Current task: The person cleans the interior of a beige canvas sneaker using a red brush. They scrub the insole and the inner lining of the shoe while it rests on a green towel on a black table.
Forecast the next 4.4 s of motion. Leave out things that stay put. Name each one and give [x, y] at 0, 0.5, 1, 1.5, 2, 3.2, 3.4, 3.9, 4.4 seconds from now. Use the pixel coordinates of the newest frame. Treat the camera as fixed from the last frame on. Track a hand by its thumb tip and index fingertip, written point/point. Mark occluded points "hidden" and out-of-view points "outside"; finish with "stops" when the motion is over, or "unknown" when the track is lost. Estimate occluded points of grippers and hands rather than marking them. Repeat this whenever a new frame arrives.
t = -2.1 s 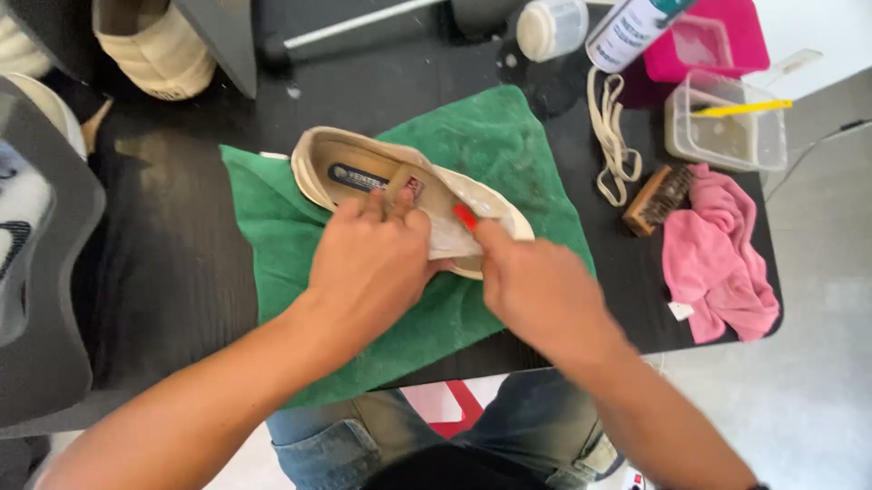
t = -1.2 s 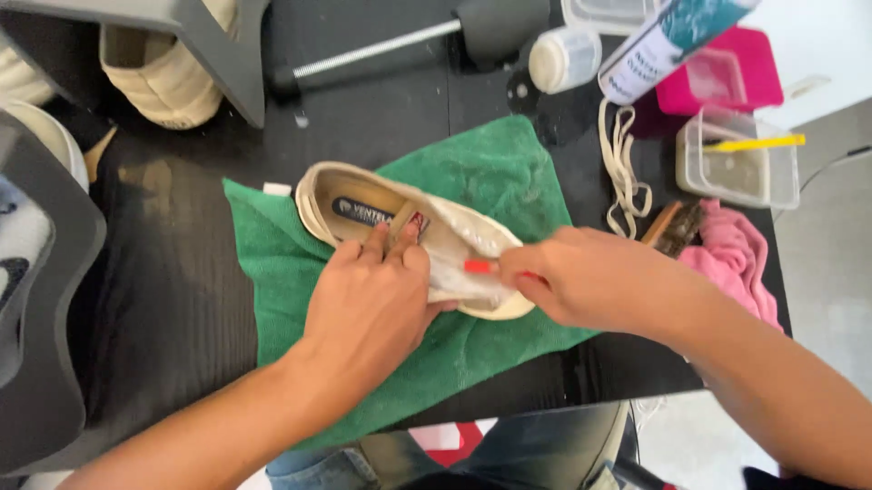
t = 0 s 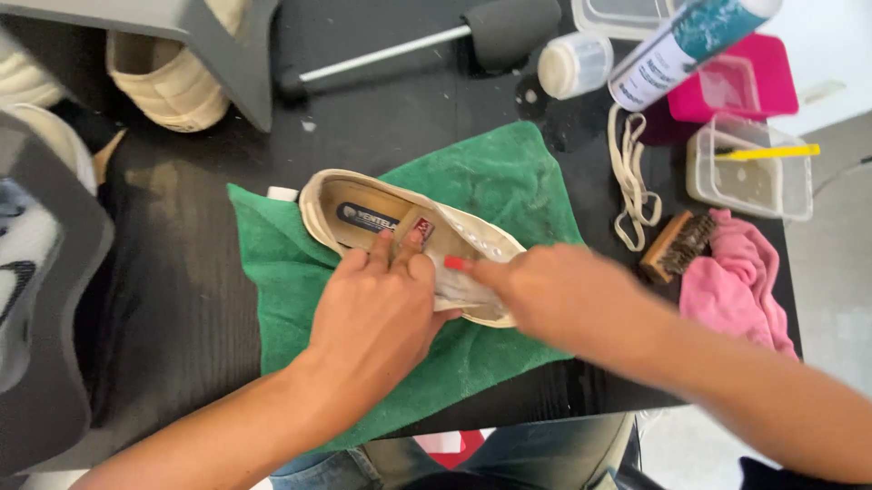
red brush: [463, 267] [459, 234] [501, 284] [528, 276] [500, 253] [522, 266] [504, 256] [496, 250] [504, 258]
left hand: [453, 313]/[410, 270] [446, 306]/[411, 261] [434, 316]/[411, 277] [435, 322]/[447, 288] [436, 369]/[433, 308] [423, 385]/[419, 320] [423, 414]/[438, 326] [421, 410]/[441, 318] [416, 415]/[440, 316]
right hand: [517, 298]/[474, 274] [460, 291]/[459, 233] [518, 302]/[500, 321] [556, 285]/[550, 283] [461, 257]/[498, 273] [502, 295]/[520, 296] [477, 283]/[448, 281] [478, 264]/[463, 274] [492, 281]/[478, 281]

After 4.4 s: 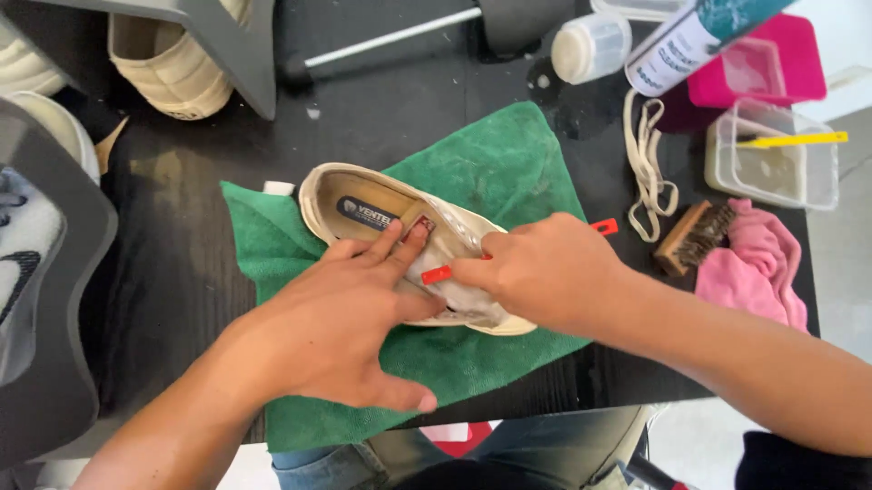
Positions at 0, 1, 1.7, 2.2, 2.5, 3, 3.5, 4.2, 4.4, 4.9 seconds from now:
red brush: [515, 252] [546, 323] [478, 301] [509, 311] [517, 317] [476, 299] [514, 314] [492, 297] [503, 309] [522, 264]
left hand: [425, 411]/[450, 311] [444, 304]/[443, 306] [435, 307]/[436, 299] [430, 305]/[434, 301] [428, 306]/[433, 296] [427, 305]/[433, 298] [423, 306]/[432, 302] [425, 302]/[433, 291] [420, 307]/[431, 298] [451, 282]/[443, 284]
right hand: [503, 275]/[488, 276] [539, 330]/[568, 346] [519, 322]/[516, 330] [546, 323]/[567, 333] [553, 323]/[585, 341] [529, 318]/[526, 323] [558, 330]/[566, 345] [538, 333]/[490, 298] [529, 344]/[497, 315] [524, 289]/[518, 276]

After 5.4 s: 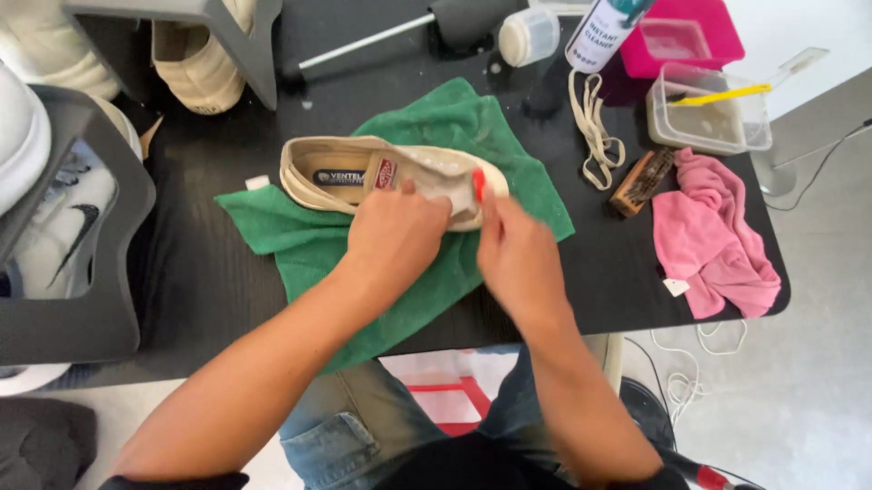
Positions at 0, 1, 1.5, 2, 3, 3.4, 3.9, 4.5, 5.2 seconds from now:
beige canvas sneaker: [394, 181] [377, 179] [381, 174] [377, 176] [380, 173] [378, 175] [375, 175] [377, 171] [378, 179]
red brush: [480, 192] [477, 185] [472, 171] [468, 152] [476, 175] [472, 150] [523, 185] [521, 135] [523, 150]
left hand: [426, 210]/[424, 234] [427, 192]/[422, 213] [433, 188]/[425, 213] [428, 193]/[424, 215] [432, 183]/[424, 209] [433, 183]/[425, 209] [427, 179]/[420, 195] [428, 166]/[424, 171] [418, 212]/[344, 178]
right hand: [488, 206]/[484, 217] [490, 213]/[478, 202] [483, 200]/[467, 177] [477, 173]/[471, 162] [485, 193]/[476, 186] [478, 165]/[474, 162] [518, 176]/[511, 163] [512, 135]/[512, 123] [498, 153]/[503, 157]

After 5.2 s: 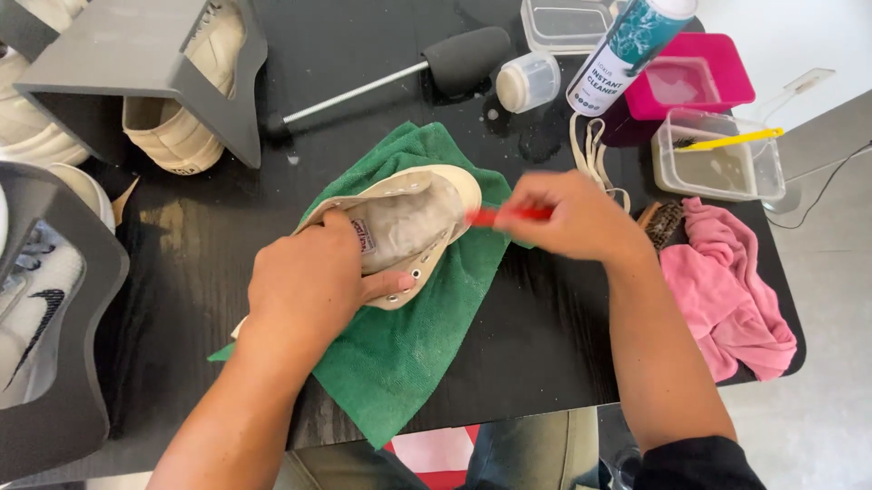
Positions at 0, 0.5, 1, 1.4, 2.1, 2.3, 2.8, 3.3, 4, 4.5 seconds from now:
beige canvas sneaker: [368, 245] [374, 233] [397, 228] [451, 263] [408, 275] [405, 275] [395, 280] [388, 282] [386, 279] [377, 272]
red brush: [525, 215] [537, 193] [559, 182] [534, 201] [479, 236] [476, 236] [521, 296] [479, 258] [497, 301] [487, 291]
left hand: [411, 281]/[332, 244] [393, 238]/[376, 216] [354, 199]/[365, 174] [422, 196]/[469, 187] [408, 338]/[351, 205] [405, 338]/[422, 275] [398, 344]/[392, 239] [395, 351]/[386, 237] [388, 312]/[391, 251] [390, 320]/[379, 302]
right hand: [497, 219]/[503, 220] [518, 195]/[520, 190] [534, 180]/[532, 170] [520, 247]/[509, 163] [471, 266]/[452, 205] [468, 265]/[450, 206] [492, 315]/[499, 312] [439, 285]/[470, 282] [467, 310]/[485, 310] [442, 311]/[458, 317]

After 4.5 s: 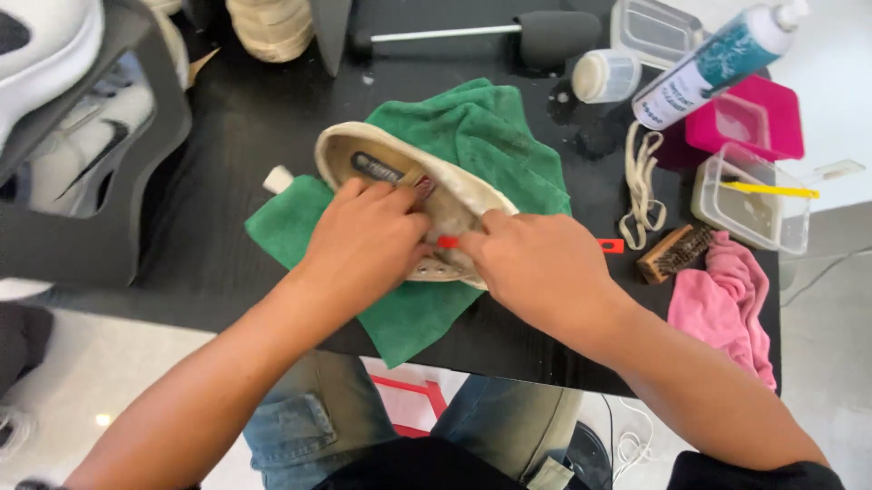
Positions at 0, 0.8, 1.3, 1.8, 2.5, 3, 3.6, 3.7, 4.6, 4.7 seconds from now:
beige canvas sneaker: [422, 204] [440, 198] [463, 209] [452, 211] [460, 210] [458, 206] [448, 211] [449, 207] [447, 215] [434, 219]
red brush: [529, 245] [544, 254] [561, 227] [566, 229] [540, 270] [557, 282] [512, 302] [537, 291] [538, 267] [524, 266]
left hand: [422, 253]/[416, 233] [470, 189]/[442, 183] [503, 247]/[498, 169] [485, 268]/[482, 258] [483, 251]/[450, 264] [466, 243]/[466, 266] [460, 260]/[445, 281] [449, 259]/[439, 278] [464, 246]/[417, 258] [443, 246]/[401, 271]
right hand: [481, 252]/[493, 263] [506, 268]/[518, 237] [509, 258]/[554, 200] [526, 239]/[570, 198] [503, 279]/[514, 256] [540, 276]/[535, 267] [491, 293]/[491, 288] [521, 287]/[520, 274] [519, 266]/[512, 255] [508, 265]/[500, 255]

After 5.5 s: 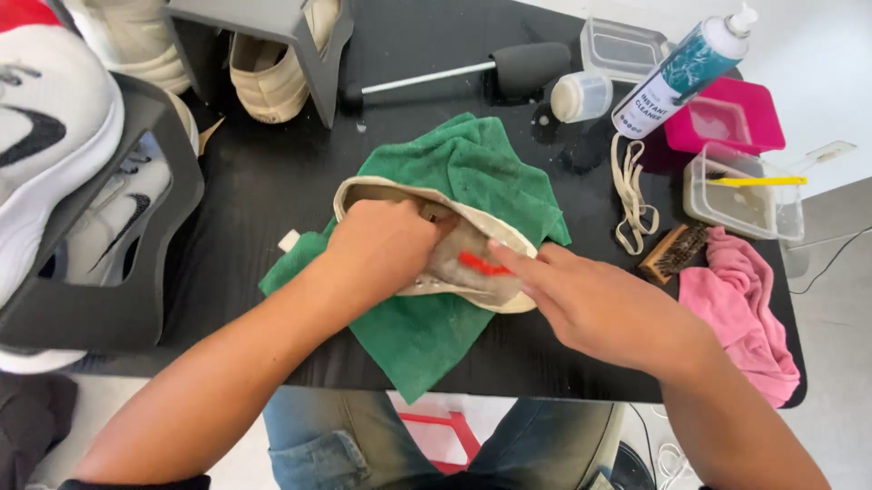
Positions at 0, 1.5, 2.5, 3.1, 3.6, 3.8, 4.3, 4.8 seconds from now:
beige canvas sneaker: [436, 245] [428, 233] [417, 233] stops
red brush: [501, 269] [501, 238] [507, 217] [492, 212] [453, 207] [500, 220] [457, 216] [483, 216]
left hand: [414, 243]/[447, 224] [417, 233]/[419, 225] [395, 241]/[400, 251] [413, 248]/[374, 254] [413, 249]/[378, 226] [415, 253]/[377, 251] [409, 251]/[371, 260] [399, 248]/[378, 238]
right hand: [532, 289]/[493, 250] [519, 257]/[510, 246] [520, 229]/[515, 227] [512, 228]/[503, 220] [469, 223]/[501, 232] [513, 234]/[515, 233] [475, 228]/[480, 232] [490, 221]/[529, 226]

